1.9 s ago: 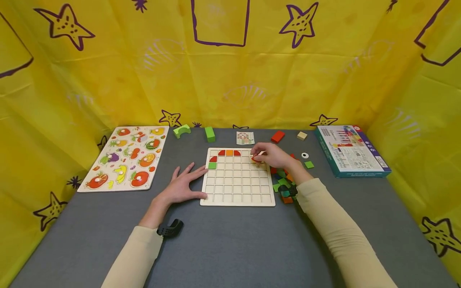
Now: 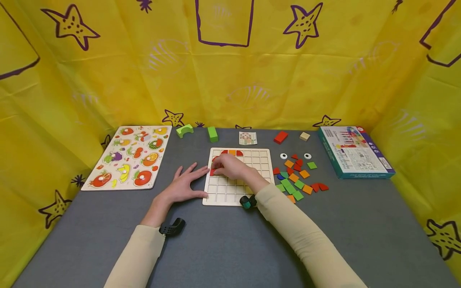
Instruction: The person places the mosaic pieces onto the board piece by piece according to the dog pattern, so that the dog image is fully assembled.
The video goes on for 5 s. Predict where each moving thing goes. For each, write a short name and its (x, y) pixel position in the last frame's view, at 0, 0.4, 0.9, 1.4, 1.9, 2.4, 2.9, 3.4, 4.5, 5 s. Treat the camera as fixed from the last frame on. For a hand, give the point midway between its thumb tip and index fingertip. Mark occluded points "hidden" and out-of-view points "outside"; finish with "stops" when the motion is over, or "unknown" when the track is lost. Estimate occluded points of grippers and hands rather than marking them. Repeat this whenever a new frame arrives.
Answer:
round white eye tile: (284, 156) (284, 156) (284, 156) (284, 156) (284, 156) (284, 156) (284, 156) (284, 156) (273, 156) (244, 157)
right hand: (209, 173) (209, 173) (216, 166) (246, 156) (273, 156) (285, 163) (287, 167) (284, 158) (271, 155) (241, 156)

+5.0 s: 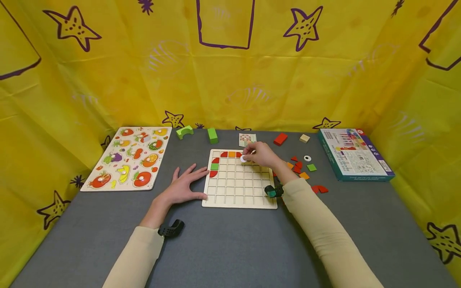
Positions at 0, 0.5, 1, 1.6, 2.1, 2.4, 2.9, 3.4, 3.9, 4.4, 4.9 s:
round white eye tile: (243, 158) (225, 160) stops
round white eye tile: (307, 158) (307, 158) (307, 158) (307, 158) (307, 158) (307, 158) (307, 158) (307, 157) (300, 155) (271, 153) (242, 158)
right hand: (241, 157) (222, 157) (221, 159) (221, 157) (240, 150) (261, 148) (292, 151) (304, 156) (298, 154) (269, 152) (240, 157)

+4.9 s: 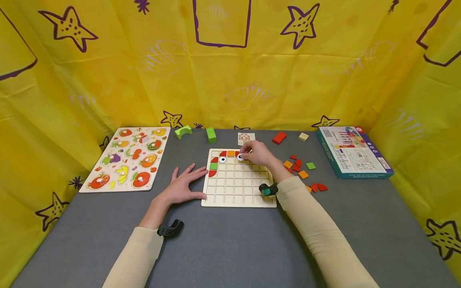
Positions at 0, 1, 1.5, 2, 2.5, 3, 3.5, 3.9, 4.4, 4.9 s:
small red triangle tile: (293, 157) (293, 157) (293, 157) (293, 157) (293, 156) (273, 152) (242, 155) (230, 158) stops
right hand: (239, 156) (237, 157) (270, 149) (291, 154) (290, 156) (270, 150) (239, 154) (227, 156) (226, 160) (238, 154)

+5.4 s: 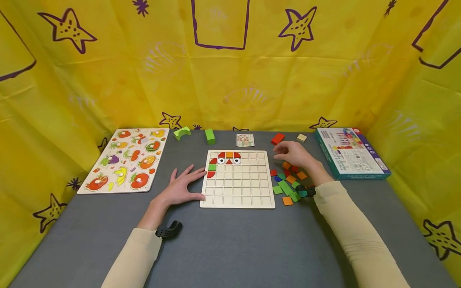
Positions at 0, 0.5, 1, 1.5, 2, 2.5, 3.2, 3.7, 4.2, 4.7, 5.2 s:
red quarter-circle tile: (296, 164) (296, 164) (295, 164) (284, 158) (251, 162) (237, 167) stops
red quarter-circle tile: (294, 169) (294, 169) (294, 169) (294, 169) (294, 169) (294, 169) (294, 169) (294, 169) (294, 169) (293, 169) (277, 167)
right hand: (273, 155) (295, 161) (293, 164) (280, 157) (247, 161) (232, 164) (238, 164) (266, 160) (286, 167) (291, 170) (275, 167)

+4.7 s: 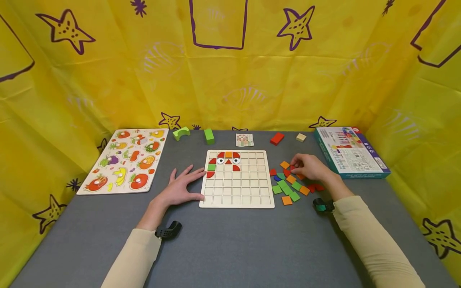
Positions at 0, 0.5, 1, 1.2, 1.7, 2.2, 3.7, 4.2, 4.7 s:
red quarter-circle tile: (292, 169) (277, 167) (253, 170) (245, 171) (237, 174) stops
right hand: (290, 169) (274, 166) (251, 169) (244, 170) (234, 173) (234, 175) (265, 161) (281, 167) (283, 173)

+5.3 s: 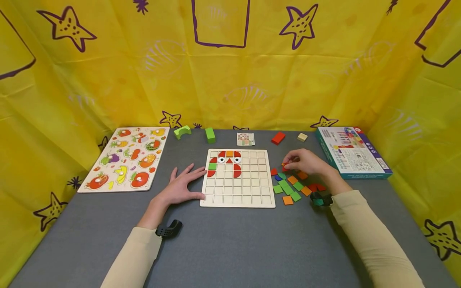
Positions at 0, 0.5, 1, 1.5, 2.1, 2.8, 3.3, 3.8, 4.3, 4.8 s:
red quarter-circle tile: (285, 166) (258, 162) (231, 162) (221, 166) stops
right hand: (283, 166) (256, 160) (227, 161) (216, 164) (218, 165) (264, 164) (273, 173) (270, 174) (271, 176) (266, 168)

